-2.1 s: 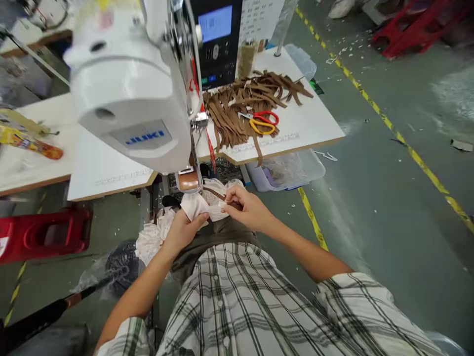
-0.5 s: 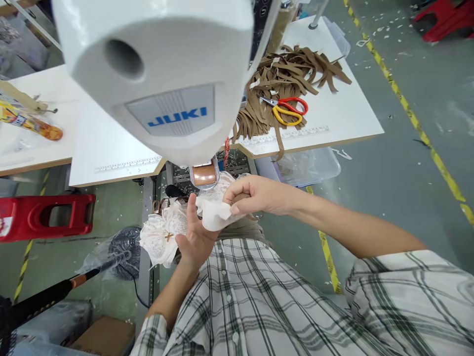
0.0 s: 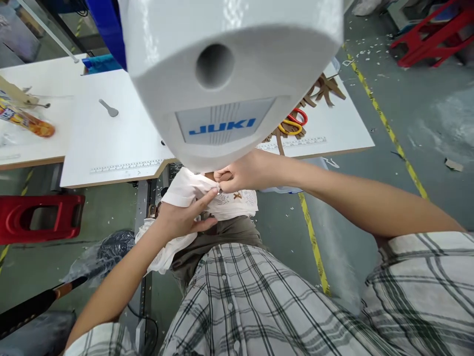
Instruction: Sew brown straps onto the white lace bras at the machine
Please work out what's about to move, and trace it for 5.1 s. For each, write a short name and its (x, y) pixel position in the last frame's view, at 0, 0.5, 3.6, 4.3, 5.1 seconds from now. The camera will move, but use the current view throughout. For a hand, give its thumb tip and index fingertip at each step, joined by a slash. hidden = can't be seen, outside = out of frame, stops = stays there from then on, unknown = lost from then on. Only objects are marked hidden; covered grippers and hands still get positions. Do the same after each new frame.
white lace bra with brown strap: (194, 192) (197, 190) (202, 191) (233, 208) (224, 208)
left hand: (211, 218)/(216, 192) (209, 207)/(217, 184) (222, 200)/(209, 178) (249, 246)/(245, 213) (220, 215)/(219, 221)
right hand: (223, 186)/(239, 181) (222, 180)/(219, 180) unknown

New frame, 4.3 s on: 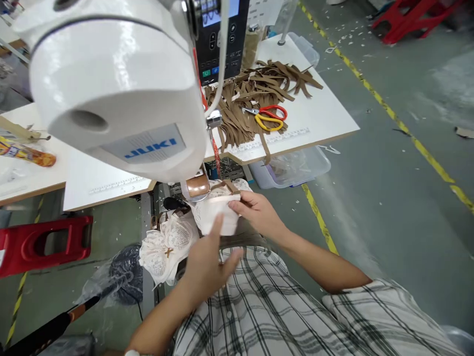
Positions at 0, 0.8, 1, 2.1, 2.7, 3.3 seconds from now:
red and yellow scissors: (267, 117) (267, 117) (267, 117) hidden (234, 227) (235, 230)
white lace bra with brown strap: (216, 213) (211, 213) (213, 211) (217, 211) (209, 215) (204, 218)
left hand: (236, 248)/(225, 216) (207, 220)/(209, 226) (208, 220)/(212, 224) (200, 217)/(202, 228) (199, 217)/(204, 226) (193, 218)/(199, 225)
right hand: (226, 203)/(226, 210) (215, 220)/(212, 212) (215, 219)/(212, 216) unknown

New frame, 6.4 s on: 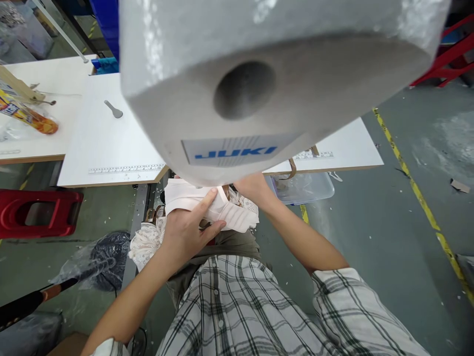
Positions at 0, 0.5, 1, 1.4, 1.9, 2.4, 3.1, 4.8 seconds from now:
white lace bra with brown strap: (207, 204) (205, 202) (208, 204) (202, 203) (206, 207) (207, 205) (239, 224) (238, 214)
left hand: (221, 221)/(212, 191) (221, 220)/(213, 189) (222, 219)/(213, 190) (221, 220)/(213, 192) (222, 216)/(211, 191) (221, 214)/(208, 187) (229, 262)/(248, 246) (205, 220)/(208, 210)

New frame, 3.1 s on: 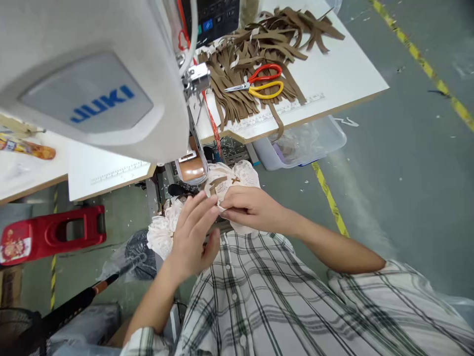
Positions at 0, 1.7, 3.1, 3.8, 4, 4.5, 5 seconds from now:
white lace bra with brown strap: (224, 195) (236, 189) (229, 186) stops
white lace bra with brown strap: hidden hidden (319, 243) (251, 227) (250, 224) (251, 222) (236, 206)
left hand: (213, 229)/(219, 209) (205, 202)/(207, 192) (263, 231)/(269, 227) (243, 218)/(237, 228) (243, 214)/(240, 224) (232, 224)/(230, 233) (183, 205)/(180, 202)
right hand: (222, 213)/(220, 216) (287, 163)/(291, 166) (321, 215)/(289, 191) (271, 172)/(268, 173) (260, 188)/(255, 192) (286, 163)/(284, 168) (364, 105)/(352, 121)

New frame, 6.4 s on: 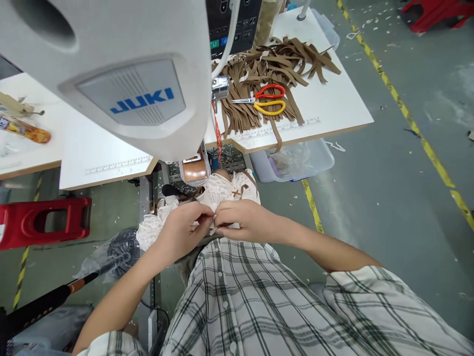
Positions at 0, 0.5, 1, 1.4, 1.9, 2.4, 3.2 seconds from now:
white lace bra with brown strap: (221, 220) (218, 222) (225, 221) (227, 219) (225, 215) (227, 216) (211, 196)
left hand: (208, 217)/(212, 219) (208, 218)/(209, 222) (214, 214)/(216, 215) (208, 210)/(212, 209) (212, 213)/(215, 211) (212, 209)/(214, 210) (181, 191)/(194, 178)
right hand: (219, 228)/(218, 232) (216, 226)/(220, 232) (221, 222)/(217, 228) (219, 210)/(214, 213) (221, 206)/(225, 214) (220, 211)/(218, 214) (200, 174)/(211, 169)

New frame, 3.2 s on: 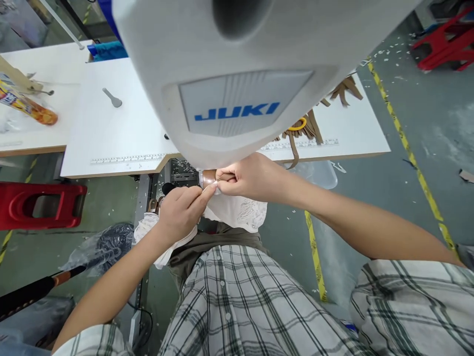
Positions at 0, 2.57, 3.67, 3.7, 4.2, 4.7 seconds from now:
white lace bra with brown strap: (236, 209) (244, 193) (195, 248) (194, 248) (209, 235) (218, 238)
left hand: (199, 197)/(219, 187) (212, 187)/(215, 175) (177, 220)/(175, 231) (176, 220)/(174, 231) (196, 209)/(199, 211) (202, 212)/(207, 218)

